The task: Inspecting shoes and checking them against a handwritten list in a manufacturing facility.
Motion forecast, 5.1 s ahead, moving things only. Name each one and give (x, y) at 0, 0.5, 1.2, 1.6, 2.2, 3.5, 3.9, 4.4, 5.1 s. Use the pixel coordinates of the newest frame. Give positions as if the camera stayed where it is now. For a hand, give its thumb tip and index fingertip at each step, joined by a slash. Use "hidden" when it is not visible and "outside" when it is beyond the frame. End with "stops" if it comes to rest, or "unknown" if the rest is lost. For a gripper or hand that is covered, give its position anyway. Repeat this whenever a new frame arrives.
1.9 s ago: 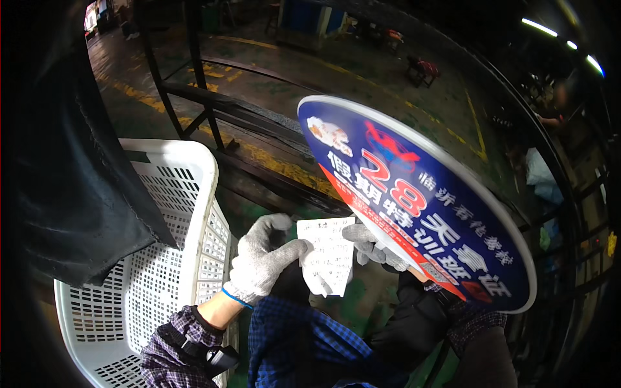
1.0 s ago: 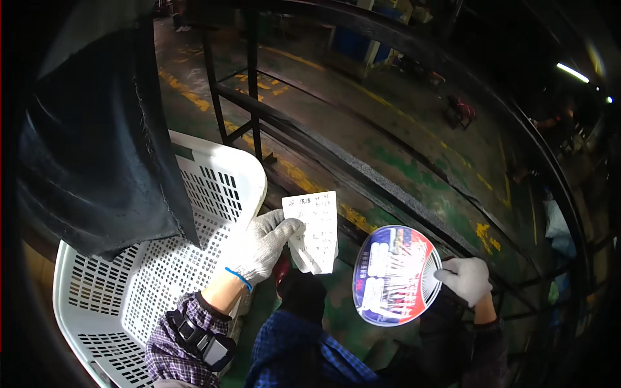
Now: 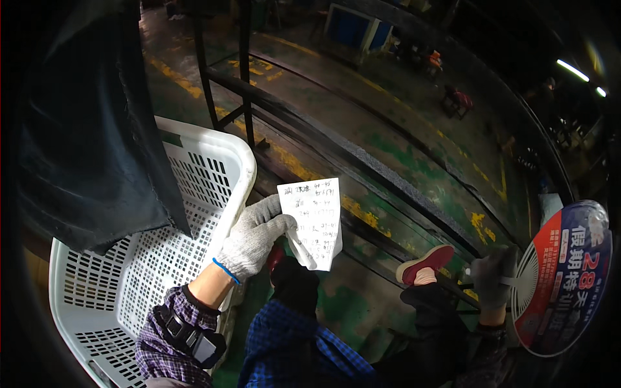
round blue and red hand fan: (563, 278) (455, 308) (548, 282) (531, 286) (533, 283) (407, 299) (394, 293) (424, 307) (386, 289)
right hand: (499, 254)/(491, 256) (472, 250)/(464, 262) (471, 249)/(463, 257) (467, 247)/(458, 256) (479, 254)/(472, 261) (459, 253)/(453, 257) (458, 253)/(451, 254) (458, 258)/(454, 264) (453, 257)/(447, 257)

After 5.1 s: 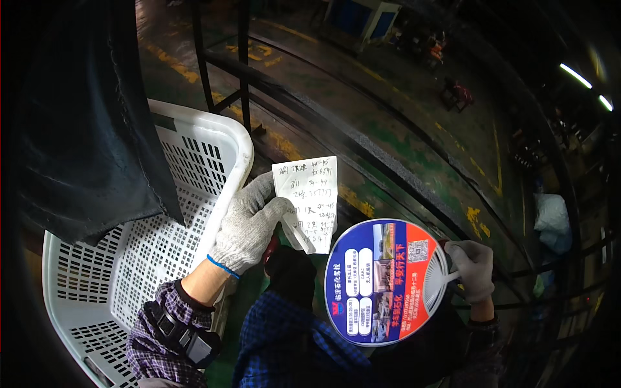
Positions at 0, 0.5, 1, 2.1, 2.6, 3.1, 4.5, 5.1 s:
round blue and red hand fan: (385, 282) (421, 290) (539, 278) (531, 277) (483, 289) (385, 278) (473, 290) (464, 176)
right hand: (454, 252)/(448, 251) (452, 249)/(440, 253) (459, 259)/(444, 263) (460, 245)/(452, 257) (453, 246)/(448, 253) (456, 245)/(449, 250) (455, 249)/(448, 248) (461, 233)/(435, 233)

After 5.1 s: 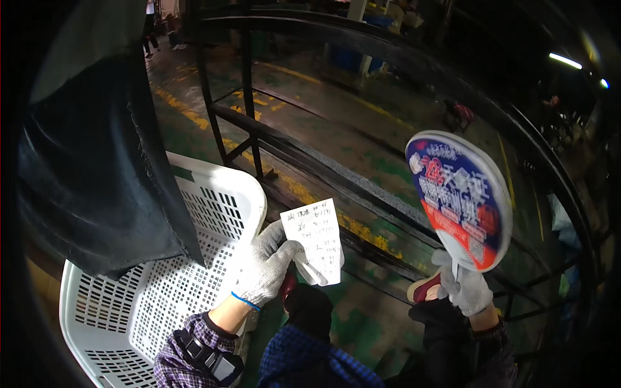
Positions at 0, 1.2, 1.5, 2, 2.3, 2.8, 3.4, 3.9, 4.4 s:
handwritten paper list: (314, 241) (344, 262) (348, 262) (341, 255) (341, 253) (343, 251) (341, 251) (332, 248) (316, 226)
round blue and red hand fan: (460, 201) (369, 174) (378, 173) (363, 179) (363, 177) (380, 174) (375, 175) (400, 196) (403, 298)
left hand: (294, 248)/(301, 230) (329, 280)/(332, 258) (329, 284)/(334, 271) (325, 277)/(329, 264) (323, 275)/(327, 261) (330, 283)/(333, 267) (328, 281)/(332, 268) (323, 274)/(327, 259) (310, 261)/(312, 245)
right hand: (461, 255)/(439, 258) (359, 274)/(363, 269) (364, 273)/(365, 269) (364, 280)/(363, 269) (366, 281)/(368, 275) (370, 276)/(366, 258) (372, 273)/(369, 254) (468, 241)/(442, 259) (467, 278)/(462, 283)

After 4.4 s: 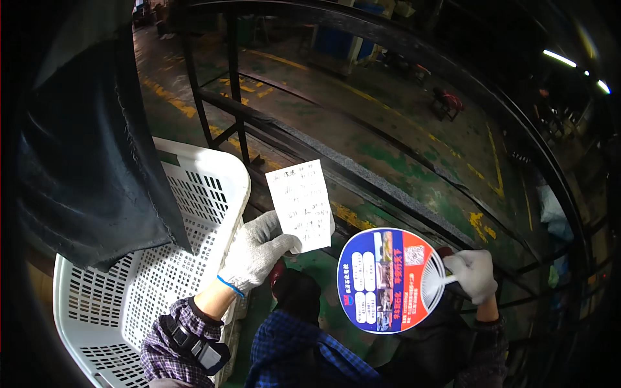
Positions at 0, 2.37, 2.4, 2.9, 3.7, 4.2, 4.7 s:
round blue and red hand fan: (390, 280) (366, 306) (366, 306) (369, 302) (384, 268) (546, 266) (402, 288)
right hand: (455, 261)/(450, 266) (419, 262)/(420, 273) (419, 262)/(420, 273) (422, 261)/(425, 274) (452, 245)/(447, 257) (464, 250)/(455, 252) (453, 240)/(447, 255)

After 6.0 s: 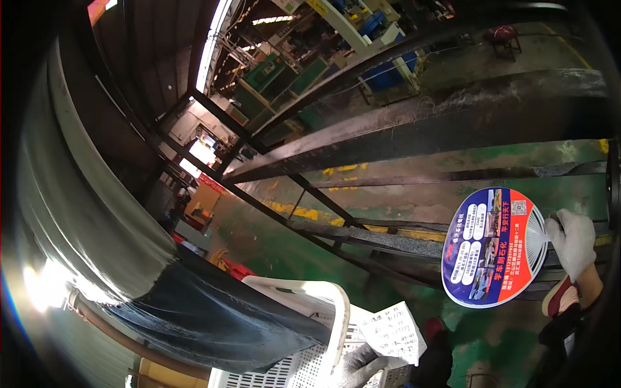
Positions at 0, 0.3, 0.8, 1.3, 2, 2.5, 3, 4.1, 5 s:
handwritten paper list: (393, 335) (392, 333) (392, 326) (380, 313) (380, 315) (385, 320) (389, 320) (396, 318) (388, 315)
round blue and red hand fan: (493, 247) (493, 246) (492, 241) (494, 234) (475, 373) hidden (492, 344) (491, 356) hidden
left hand: (392, 359)/(400, 352) (389, 363)/(397, 355) (382, 355)/(389, 346) (376, 339)/(379, 331) (372, 344)/(378, 336) (374, 349)/(378, 343) (379, 344)/(383, 335) (376, 346)/(381, 332) (383, 347)/(366, 310)
right hand: (553, 222)/(558, 222) (553, 221)/(557, 224) (547, 219)/(556, 228) (546, 215)/(553, 221) (568, 319)/(566, 334) (574, 308)/(562, 319) (564, 288)/(572, 302) (567, 293)/(576, 306) (589, 281)/(577, 296)

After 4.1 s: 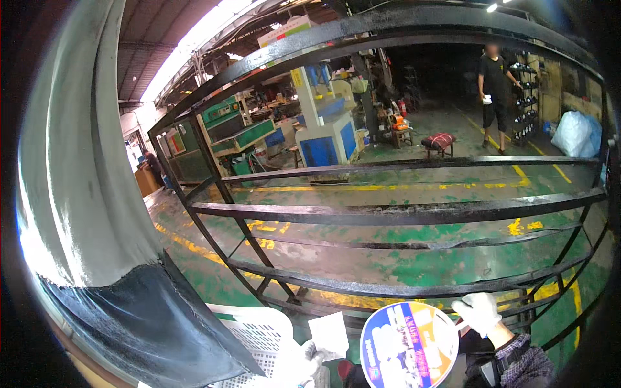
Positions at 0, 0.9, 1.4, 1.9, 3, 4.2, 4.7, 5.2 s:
round blue and red hand fan: (409, 349) (515, 296) (534, 294) (411, 355) (413, 357) (405, 348) (427, 345) (542, 270)
left hand: (316, 357)/(317, 347) (323, 355)/(306, 329) (325, 352)/(326, 343) (324, 352)/(326, 344) (325, 354)/(328, 346) (320, 353)/(323, 341) (335, 358)/(339, 345) (328, 353)/(332, 348)
right hand: (455, 304)/(467, 313) (471, 296)/(465, 307) (467, 296)/(464, 307) (462, 304)/(468, 312) (461, 304)/(467, 311) (454, 303)/(463, 305) (483, 283)/(477, 298) (472, 289)/(463, 301)

